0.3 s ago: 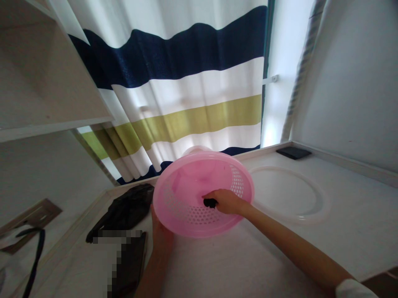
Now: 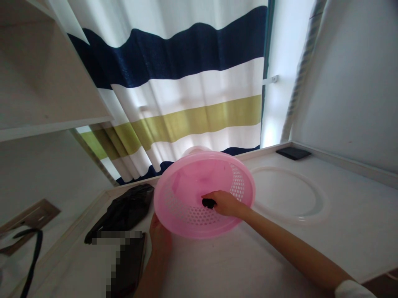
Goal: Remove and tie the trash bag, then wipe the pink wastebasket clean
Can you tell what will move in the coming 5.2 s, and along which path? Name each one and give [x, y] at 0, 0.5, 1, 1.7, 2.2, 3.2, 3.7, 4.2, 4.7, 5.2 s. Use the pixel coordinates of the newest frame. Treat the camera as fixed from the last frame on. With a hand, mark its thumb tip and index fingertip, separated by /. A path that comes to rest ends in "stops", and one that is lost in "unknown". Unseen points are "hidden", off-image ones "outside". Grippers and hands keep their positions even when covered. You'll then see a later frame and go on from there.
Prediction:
pink perforated wastebasket: [204, 195] [209, 193] [213, 191] [228, 187] [228, 187] [217, 194] [213, 192] [211, 193] [216, 191] [217, 190]
small black cloth: [209, 203] [212, 204] [215, 206] [211, 203] [218, 201] [205, 210] [211, 203] [207, 203] [197, 195] [203, 197]
right hand: [213, 205]/[202, 197] [217, 207]/[206, 200] [219, 206]/[212, 205] [216, 206]/[202, 199] [223, 200]/[215, 198] [211, 214]/[194, 211] [219, 206]/[203, 203] [211, 203]/[203, 203] [192, 197]/[199, 198] [200, 192]/[201, 184]

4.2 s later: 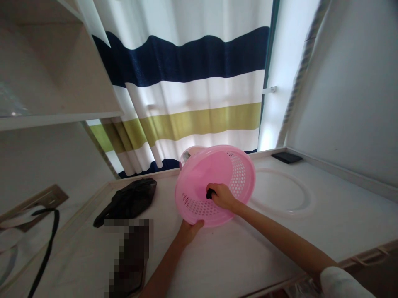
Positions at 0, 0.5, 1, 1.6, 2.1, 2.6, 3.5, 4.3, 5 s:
pink perforated wastebasket: [215, 185] [219, 183] [221, 182] [220, 181] stops
small black cloth: [210, 194] [200, 189] [206, 190] [211, 192] [208, 198] [218, 204] [222, 205] [219, 203] [211, 193]
left hand: [204, 220]/[201, 205] [203, 223]/[198, 203] [202, 228]/[188, 199] [204, 224]/[198, 202] [203, 221]/[198, 202] [203, 221]/[198, 205] [197, 216]/[188, 199] unknown
right hand: [214, 194]/[207, 194] [196, 190]/[201, 191] [204, 185]/[204, 179] [211, 197]/[208, 193] [209, 202]/[201, 202] [221, 210]/[213, 212] [227, 209]/[218, 212] [223, 208]/[213, 210] [213, 197]/[204, 195]

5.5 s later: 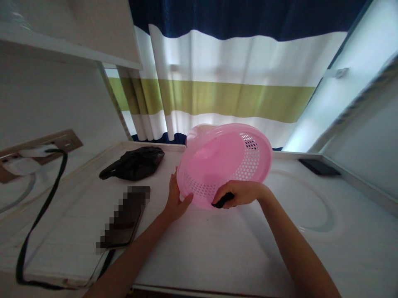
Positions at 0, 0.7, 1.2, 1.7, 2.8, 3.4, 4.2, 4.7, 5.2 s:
small black cloth: [223, 199] [216, 184] [229, 193] [217, 184] [228, 202] [226, 203] [229, 201] [221, 179] [228, 183]
right hand: [227, 207]/[214, 203] [217, 190]/[207, 184] [229, 199]/[220, 197] [218, 189]/[209, 186] [219, 199]/[211, 195] [217, 203]/[214, 198] [218, 197]/[212, 192] [222, 184]/[214, 179] [230, 188]/[220, 182]

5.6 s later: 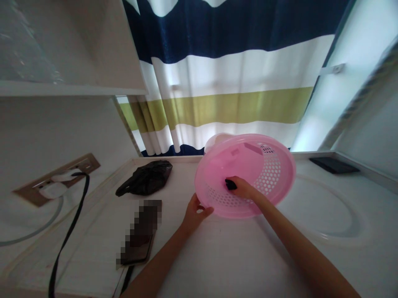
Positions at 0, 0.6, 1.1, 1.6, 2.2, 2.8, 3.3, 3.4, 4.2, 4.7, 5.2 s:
pink perforated wastebasket: [244, 175] [239, 174] [238, 174] [238, 175] [242, 174] [235, 174] [241, 174] [248, 172] [246, 172] [250, 173] [250, 176]
small black cloth: [230, 184] [245, 201] [230, 186] [240, 206] [227, 193] [234, 185] [239, 211] [239, 199] [231, 201] [225, 186] [229, 199]
left hand: [212, 209]/[209, 196] [214, 209]/[211, 201] [215, 210]/[210, 197] [200, 196]/[197, 190] [215, 208]/[211, 202] [213, 208]/[207, 197] [204, 201]/[204, 195] [203, 201]/[204, 196] [217, 211]/[212, 199] [210, 203]/[205, 192] [213, 206]/[211, 199]
right hand: [230, 190]/[224, 180] [252, 210]/[235, 205] [232, 191]/[222, 185] [245, 208]/[233, 208] [232, 197]/[221, 195] [240, 190]/[230, 187] [245, 215]/[232, 218] [245, 203]/[233, 204] [236, 205]/[219, 198] [226, 192]/[217, 181] [234, 204]/[220, 202]

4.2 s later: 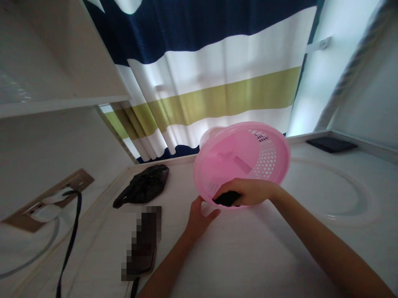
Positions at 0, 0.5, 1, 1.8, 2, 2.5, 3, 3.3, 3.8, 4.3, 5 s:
pink perforated wastebasket: [241, 165] [245, 166] [245, 169] [243, 173] [242, 172] [242, 173] [243, 171] [240, 171] [237, 171] stops
small black cloth: [227, 199] [221, 182] [226, 195] [212, 191] [211, 192] [209, 197] [214, 190] [226, 180] [239, 178] [252, 198] [231, 177]
left hand: [216, 210]/[209, 198] [208, 203]/[201, 192] [211, 206]/[209, 198] [213, 210]/[200, 192] [212, 210]/[200, 191] [215, 212]/[202, 193] [215, 212]/[200, 192] [212, 210]/[203, 195] [211, 206]/[209, 198] stops
right hand: [233, 202]/[214, 197] [224, 189]/[213, 179] [232, 200]/[218, 200] [205, 194]/[203, 189] [205, 194]/[202, 190] [204, 196]/[204, 194] [210, 191]/[210, 189] [223, 185]/[221, 183] [230, 182]/[236, 181] [244, 199]/[235, 197] [234, 184]/[224, 172]

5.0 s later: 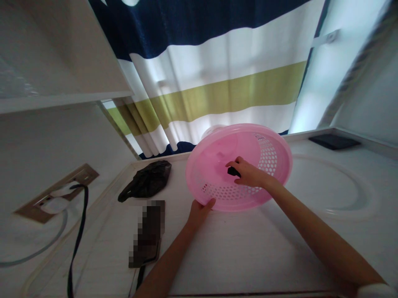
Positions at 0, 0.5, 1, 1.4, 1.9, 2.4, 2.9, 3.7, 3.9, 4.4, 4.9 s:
pink perforated wastebasket: [238, 167] [236, 168] [242, 168] [247, 167] [243, 167] [246, 168] [243, 167] [248, 168] [254, 167] [245, 167] [238, 174]
small black cloth: [233, 172] [232, 196] [231, 174] [227, 189] [231, 176] [231, 178] [232, 188] [233, 172] [231, 174] [231, 183] [250, 161]
left hand: [214, 200]/[213, 194] [209, 199]/[208, 201] unknown
right hand: [237, 180]/[227, 168] [237, 197]/[228, 200] [233, 179]/[226, 176] [231, 193]/[223, 193] [234, 187]/[228, 175] [233, 183]/[228, 178] [237, 195]/[228, 194] [235, 177]/[231, 171] [230, 179]/[229, 174] [227, 186]/[226, 183] [253, 163]/[249, 162]

